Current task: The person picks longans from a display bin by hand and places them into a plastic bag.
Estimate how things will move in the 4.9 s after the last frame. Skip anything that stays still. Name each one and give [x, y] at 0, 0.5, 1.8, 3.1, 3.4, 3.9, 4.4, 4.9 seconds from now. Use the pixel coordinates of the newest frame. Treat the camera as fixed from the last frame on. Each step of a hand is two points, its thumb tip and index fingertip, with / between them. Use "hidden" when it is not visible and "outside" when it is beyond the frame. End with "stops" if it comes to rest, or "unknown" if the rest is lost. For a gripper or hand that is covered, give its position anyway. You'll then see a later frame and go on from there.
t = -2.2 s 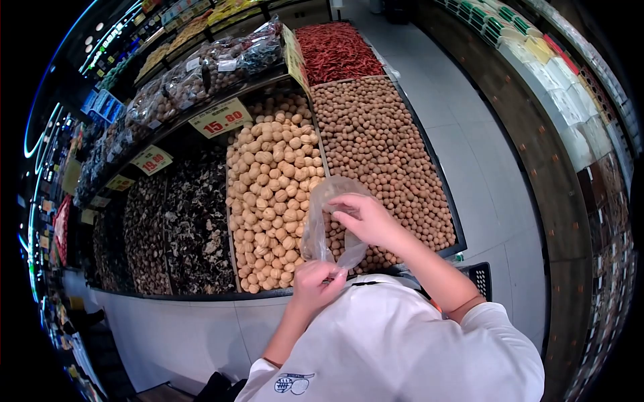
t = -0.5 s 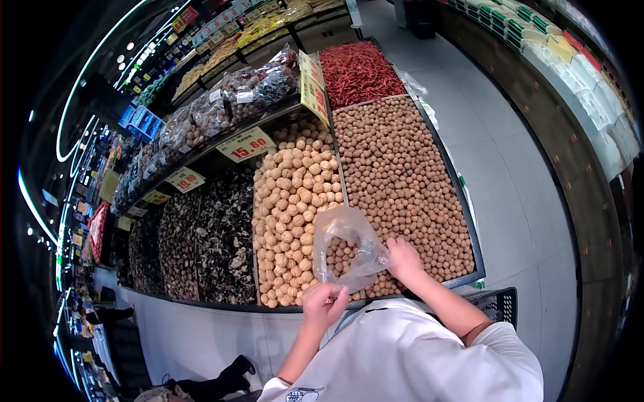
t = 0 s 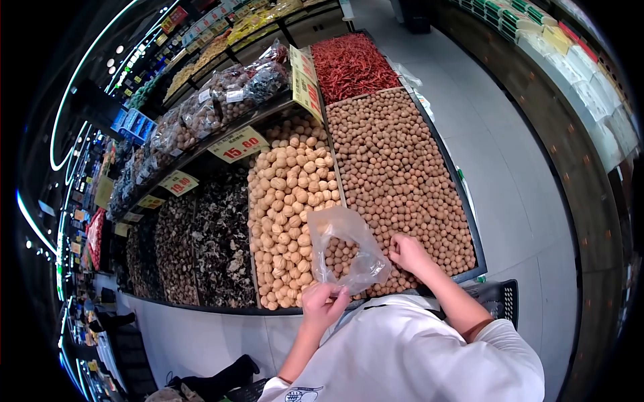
clear plastic bag: [345, 249] [344, 248] [347, 251] [337, 253] [335, 257] stops
handful of brown longans: [394, 248] [417, 237] [399, 238] [345, 254] hidden hidden hidden hidden
left hand: [346, 288]/[338, 293] [345, 287]/[338, 291] [351, 292]/[343, 297] [349, 301]/[343, 305] [345, 304]/[339, 308] [337, 307]/[331, 312] [329, 309]/[324, 313] [329, 308]/[323, 312]
right hand: [394, 253]/[395, 245] [413, 228]/[410, 230] [395, 240]/[398, 234] [332, 258]/[330, 254] [328, 256]/[328, 248] [357, 256]/[353, 247] [416, 256]/[424, 246] [400, 225]/[410, 198]

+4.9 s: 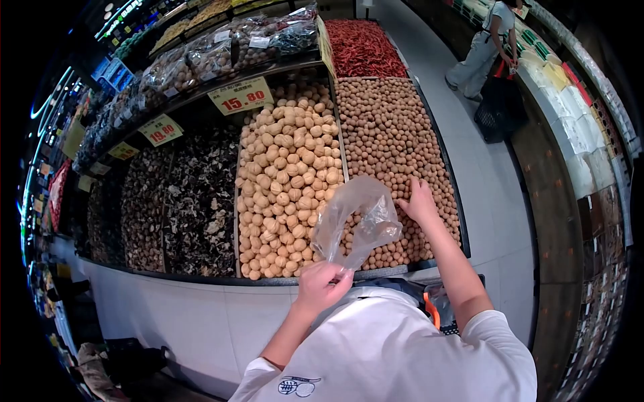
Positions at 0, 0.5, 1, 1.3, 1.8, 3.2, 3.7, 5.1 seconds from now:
clear plastic bag: [356, 219] [349, 218] [347, 205] stops
handful of brown longans: hidden hidden hidden hidden [399, 194] [355, 216] hidden hidden
left hand: [349, 272]/[342, 276] [352, 267]/[343, 269] [353, 250]/[342, 253] [353, 246]/[344, 249] [352, 246]/[342, 249] [349, 250]/[340, 252] [347, 250]/[338, 252] [347, 245]/[337, 248]
right hand: [402, 201]/[415, 177] [399, 198]/[406, 183] [398, 200]/[402, 184] [398, 201]/[402, 183] [399, 200]/[400, 190] [353, 225]/[347, 210] [366, 217]/[363, 204] [400, 185]/[405, 170]

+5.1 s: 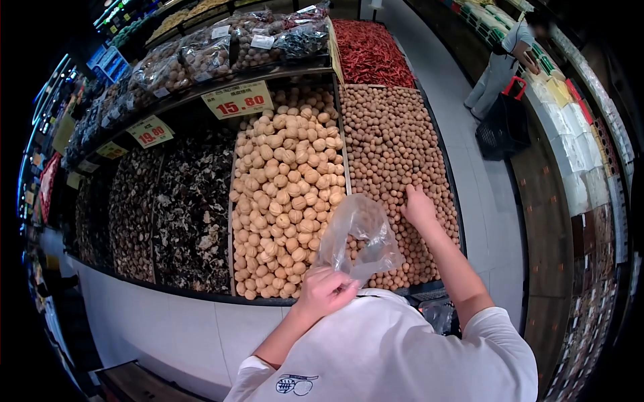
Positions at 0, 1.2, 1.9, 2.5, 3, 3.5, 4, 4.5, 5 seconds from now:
clear plastic bag: [359, 237] [361, 241] [362, 243] [361, 251] [369, 250] [367, 246] [370, 246] stops
handful of brown longans: hidden [424, 214] [367, 261] hidden hidden hidden hidden hidden hidden
handful of brown longans: hidden hidden hidden hidden hidden hidden [399, 192] [437, 221] [375, 255]
left hand: [355, 282]/[346, 286] [360, 286]/[349, 290] [366, 300]/[359, 303] [366, 305]/[359, 308] [365, 300]/[358, 305] [372, 293]/[365, 300] [380, 290]/[373, 296] [380, 295]/[374, 300] [380, 300]/[374, 305]
right hand: [405, 207]/[411, 192] [429, 203]/[424, 202] [358, 272]/[351, 260] [374, 269]/[365, 251] [425, 213]/[429, 200] [392, 202]/[398, 182] [398, 196]/[397, 185] [435, 207]/[433, 209] [365, 268]/[362, 257]

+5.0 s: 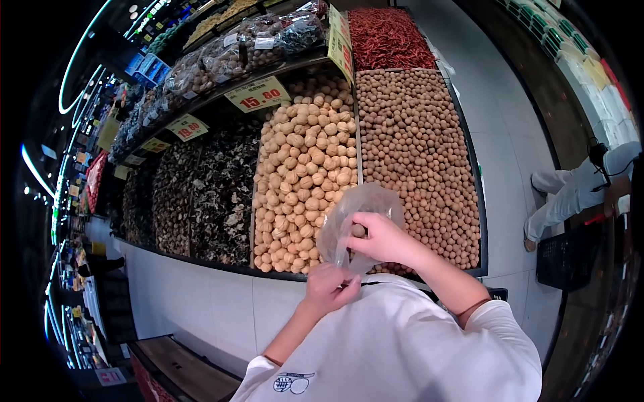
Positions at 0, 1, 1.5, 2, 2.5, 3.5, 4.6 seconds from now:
clear plastic bag: [356, 221] [360, 225] [331, 225] [328, 206] [375, 222] [364, 247] [365, 234]
left hand: [357, 277]/[349, 281] [352, 269]/[347, 275] [325, 276]/[306, 253] [319, 248]/[328, 242] [308, 230]/[350, 214] [331, 213]/[353, 207] [351, 270]/[348, 276]
right hand: [346, 242]/[345, 232] [378, 272]/[397, 202] [343, 229]/[335, 226] [341, 191]/[333, 189] [390, 223]/[378, 220] [373, 260]/[364, 253] [362, 258]/[362, 241]

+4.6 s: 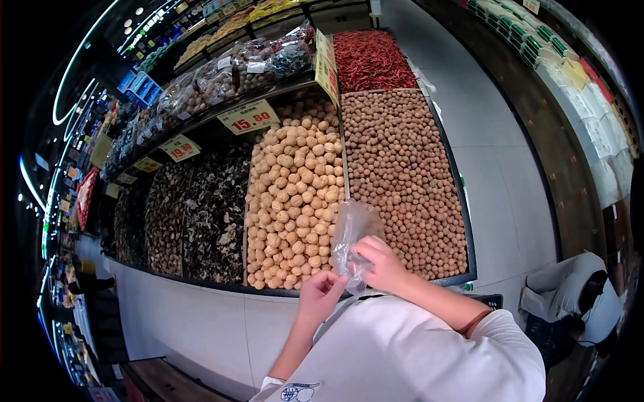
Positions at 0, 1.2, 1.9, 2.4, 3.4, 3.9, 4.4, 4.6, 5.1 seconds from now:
clear plastic bag: [354, 244] [365, 264] [365, 262] [367, 259] [373, 251] [377, 254] [384, 254] [385, 253] [382, 246]
handful of brown longans: hidden hidden hidden [423, 214] [367, 255] hidden hidden hidden hidden
left hand: [343, 279]/[340, 285] [324, 283]/[324, 287] [331, 289]/[331, 293] unknown
right hand: [353, 267]/[352, 251] [448, 225]/[459, 215] [419, 215]/[433, 208] [419, 216]/[426, 212] [355, 266]/[359, 259] [357, 265]/[347, 265] [444, 214]/[443, 213] [439, 209]/[444, 202] [398, 185]/[406, 168]

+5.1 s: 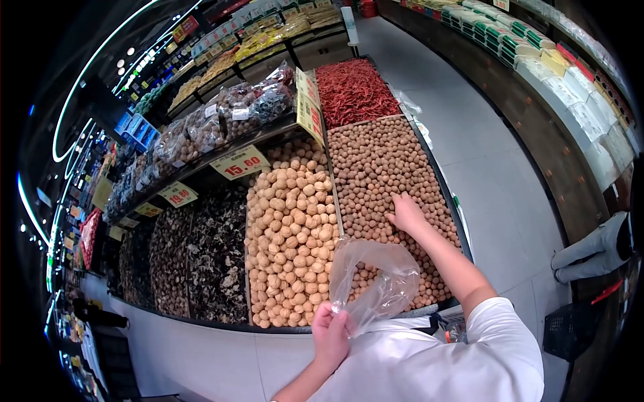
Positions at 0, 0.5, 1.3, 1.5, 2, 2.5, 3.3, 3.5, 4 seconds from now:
handful of brown longans: hidden hidden [409, 224] [417, 235] [408, 292] hidden hidden hidden hidden
left hand: [343, 311]/[339, 313] [338, 299]/[334, 300] [343, 304]/[340, 306] [347, 307]/[344, 309] [351, 315]/[348, 318] [348, 321]/[346, 322] [346, 310]/[343, 311] [348, 306]/[343, 307] [353, 299]/[349, 301]
right hand: [389, 216]/[395, 197] [385, 213]/[392, 200] [409, 213]/[405, 215] [419, 224]/[413, 226] [402, 303]/[389, 301] [396, 299]/[384, 280] [377, 212]/[380, 202] [378, 213]/[379, 203] [382, 206]/[383, 201]

